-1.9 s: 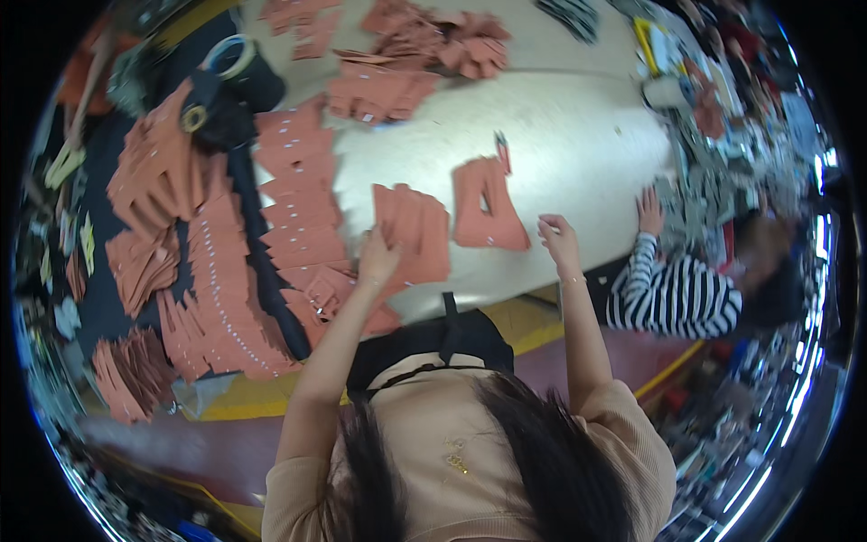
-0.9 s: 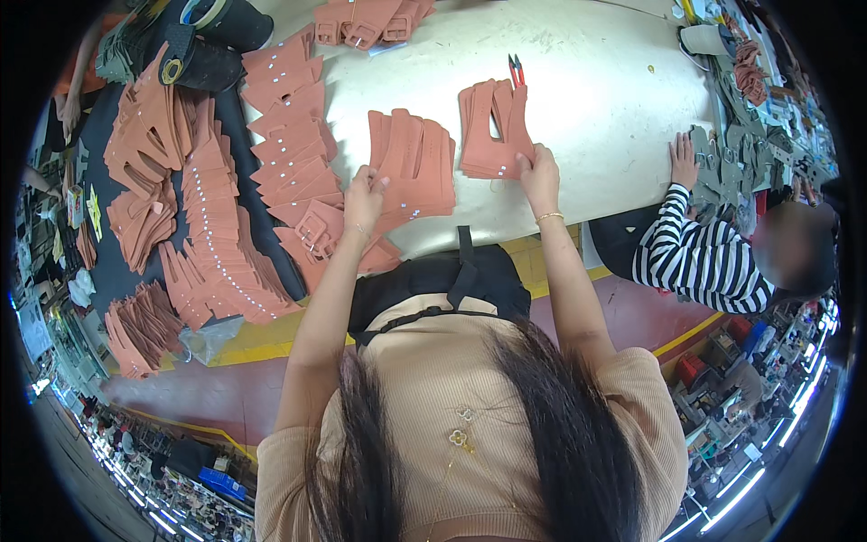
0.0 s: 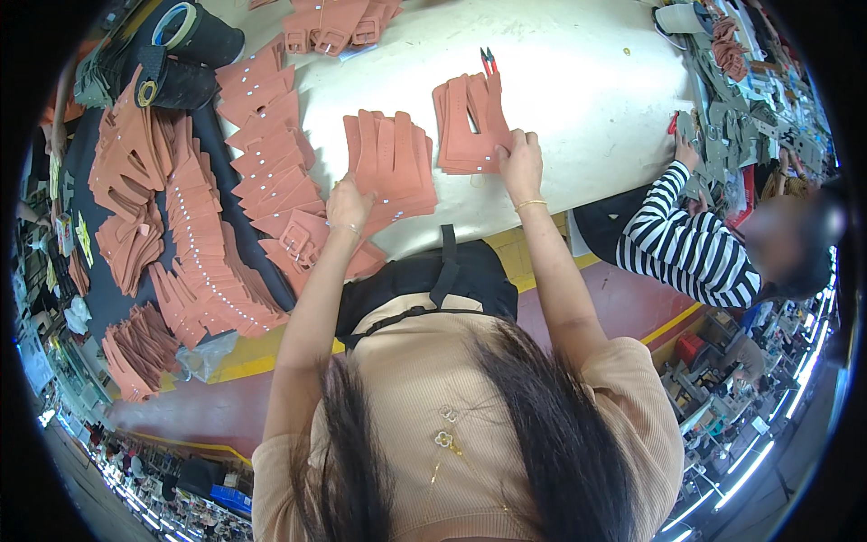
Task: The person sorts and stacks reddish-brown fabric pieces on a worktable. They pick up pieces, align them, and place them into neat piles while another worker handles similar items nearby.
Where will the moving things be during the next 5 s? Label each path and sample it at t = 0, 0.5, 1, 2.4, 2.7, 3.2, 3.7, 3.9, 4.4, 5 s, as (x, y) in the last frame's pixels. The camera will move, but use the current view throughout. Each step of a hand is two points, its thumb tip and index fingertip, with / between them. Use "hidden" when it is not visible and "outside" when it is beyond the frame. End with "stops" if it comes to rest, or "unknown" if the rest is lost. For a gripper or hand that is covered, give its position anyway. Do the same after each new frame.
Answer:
reddish-brown forked fabric piece: hidden hidden hidden hidden (473, 142) (481, 135) (567, 131) (562, 124) (392, 182) (388, 172)
reddish-brown forked fabric piece: (385, 163) (383, 148) (383, 149) (374, 136) (374, 136) (373, 133) (374, 126) (362, 115) (341, 105) (344, 109)
reddish-brown forked fabric piece: (473, 131) (466, 111) (474, 111) (478, 98) stops
left hand: (372, 195)/(352, 180) (368, 174)/(356, 161) (365, 189)/(355, 175) (364, 176)/(335, 155) (359, 169)/(339, 167) (359, 160)/(359, 157) (359, 153)/(358, 146) (346, 142)/(342, 135) (334, 132)/(324, 130) (368, 197)/(350, 182)
right hand: (502, 147)/(513, 136) (492, 124)/(502, 113) (501, 145)/(515, 134) (502, 139)/(517, 130) (493, 144)/(496, 139) (513, 123)/(503, 123) (587, 136)/(575, 136) (583, 132)/(571, 122) (421, 190)/(432, 179) (411, 190)/(424, 181)

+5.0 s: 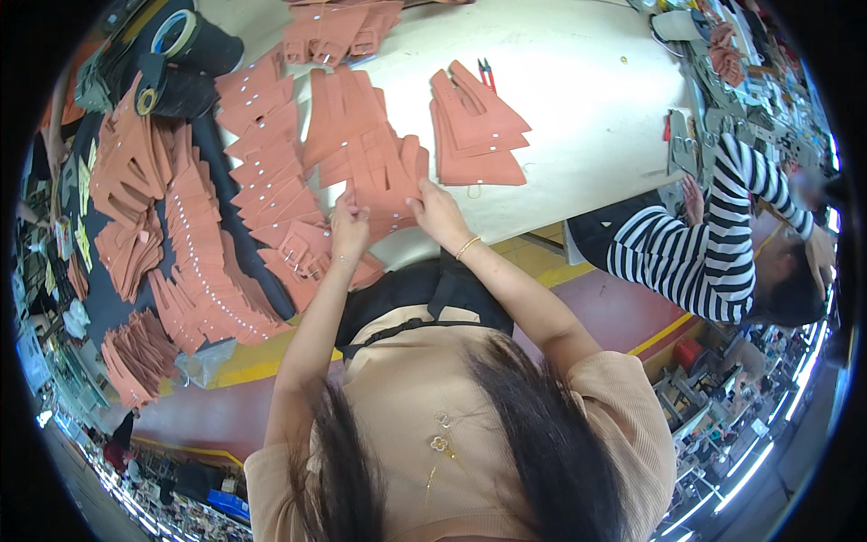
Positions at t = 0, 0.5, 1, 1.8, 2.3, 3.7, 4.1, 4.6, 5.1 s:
reddish-brown forked fabric piece: (386, 183) (496, 44) (516, 58) (516, 58) (516, 58) (516, 58) (516, 58) (516, 58) hidden
reddish-brown forked fabric piece: hidden hidden hidden hidden hidden (480, 138) (477, 129) (509, 46) (510, 53)
left hand: (366, 208)/(349, 193) (364, 209)/(349, 199) (369, 215)/(358, 209) (368, 209)/(359, 204) (363, 210)/(356, 205) (447, 138)/(447, 128) (441, 149)/(424, 134) (401, 196)/(386, 179) (399, 182)/(386, 171)
right hand: (408, 201)/(421, 192) (531, 39)/(527, 32) (518, 148)/(526, 139) (503, 170)/(513, 156) (498, 171)/(503, 150) (516, 113)/(498, 127) (492, 119)/(489, 112) (525, 43)/(528, 43) (528, 47)/(533, 48)

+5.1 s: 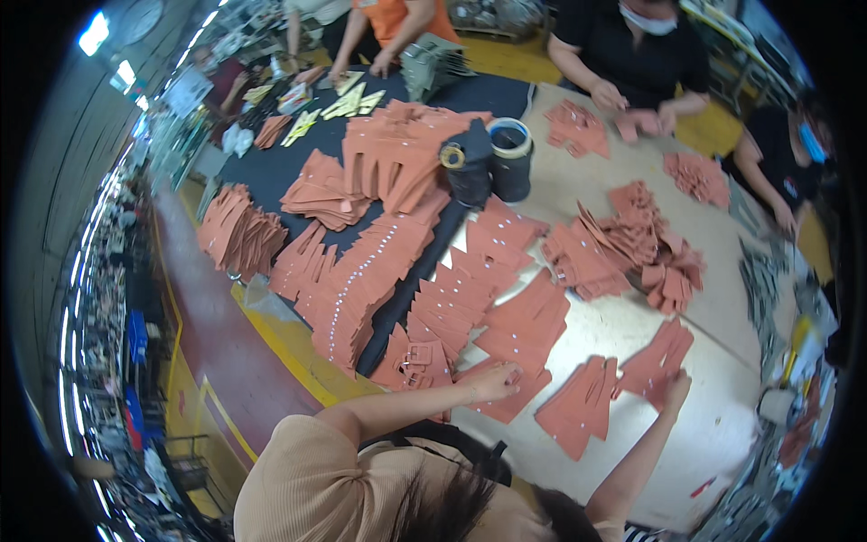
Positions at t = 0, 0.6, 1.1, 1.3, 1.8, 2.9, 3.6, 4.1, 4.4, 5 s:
reddish-brown forked fabric piece: (657, 366) (658, 380) (643, 413) stops
left hand: (517, 390)/(517, 374) (512, 398)/(515, 384) (473, 379)/(474, 367) (474, 381)/(473, 368) (476, 378)/(473, 360) (479, 376)/(477, 365) stops
right hand: (671, 371)/(673, 373) (670, 385)/(674, 391) (657, 420)/(668, 418) (652, 421)/(668, 412) (573, 447)/(586, 442) (581, 439)/(582, 440) (590, 415)/(592, 415) (589, 434)/(593, 435) (578, 444)/(588, 443) (577, 445)/(586, 446)

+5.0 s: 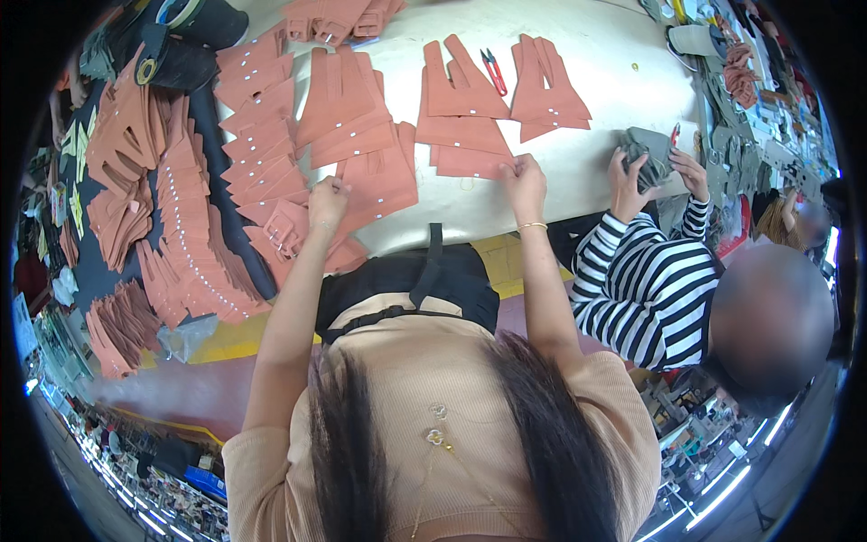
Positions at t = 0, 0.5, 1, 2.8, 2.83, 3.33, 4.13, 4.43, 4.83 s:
reddish-brown forked fabric piece: (339, 100) (339, 100) (339, 100) (322, 83) (316, 83) (185, 180) (222, 154) (238, 144) (228, 152)
reddish-brown forked fabric piece: hidden (465, 148) (463, 141) (431, 81) (409, 72) (352, 107) (348, 96) (357, 90) (307, 83)
left hand: (349, 187)/(339, 186) (349, 187)/(340, 187) (349, 188)/(340, 187) (300, 86)/(292, 74) (288, 88)/(279, 74) (175, 184)/(173, 177) unknown
right hand: (504, 168)/(515, 163) (499, 146)/(498, 144) (507, 152)/(517, 145) (499, 92)/(493, 81) (476, 84)/(471, 74) (394, 115)/(398, 113) (373, 116)/(389, 108) (374, 93)/(383, 90) (353, 85)/(351, 80)

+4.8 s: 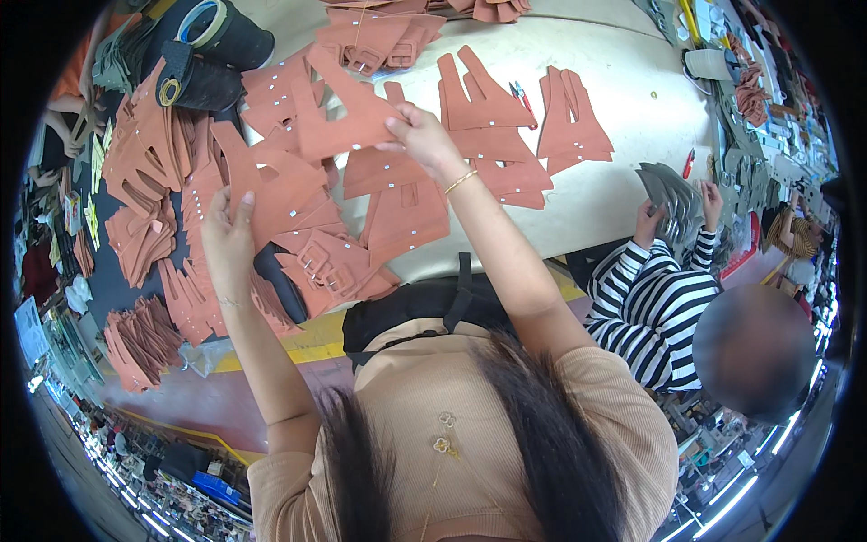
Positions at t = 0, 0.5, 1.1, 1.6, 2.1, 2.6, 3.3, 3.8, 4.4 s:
reddish-brown forked fabric piece: (268, 190) (276, 184) (287, 183) (319, 165) (324, 161) (348, 150) (379, 153) (379, 152) (386, 151)
reddish-brown forked fabric piece: (341, 115) (378, 137) (442, 124) (609, 90) (574, 104) (567, 113) stops
left hand: (251, 192)/(247, 182) (259, 197)/(256, 187) (266, 190)/(266, 184) (297, 171)/(294, 167) (302, 165)/(300, 159) (337, 146)/(331, 136) (356, 150)/(347, 141) (359, 158)/(346, 134) (364, 166)/(357, 127)
right hand: (388, 120)/(384, 113) (416, 147)/(427, 141) (436, 121)/(444, 114) (607, 91)/(613, 89) (587, 115)/(594, 117) (546, 152)/(557, 143) (536, 172)/(541, 163) stops

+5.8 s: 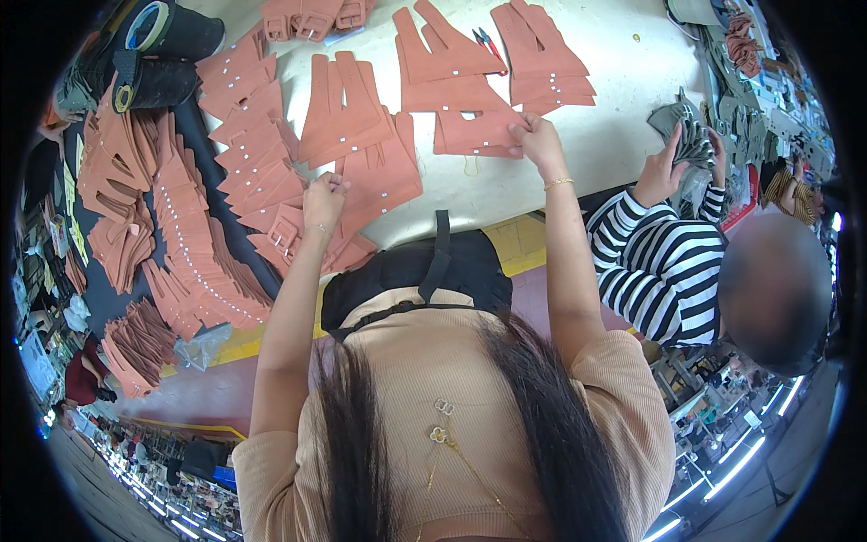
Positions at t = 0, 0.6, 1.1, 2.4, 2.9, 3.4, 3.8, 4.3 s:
reddish-brown forked fabric piece: (480, 131) (518, 81) (418, 34) (442, 41) stops
reddish-brown forked fabric piece: hidden hidden hidden (499, 34) (391, 131) (383, 179) (384, 187) (501, 171)
left hand: (346, 184)/(337, 182) (347, 183)/(339, 180) (347, 189)/(339, 182) (357, 182)/(353, 180) (338, 168)/(347, 168) (342, 167)/(343, 166) stops
right hand: (512, 125)/(511, 120) (538, 80)/(529, 69) (480, 57)/(468, 50) (490, 16)/(521, 27) (450, 115)/(439, 85) (415, 190)/(422, 178) (413, 194)/(423, 188) (513, 152)/(507, 139)

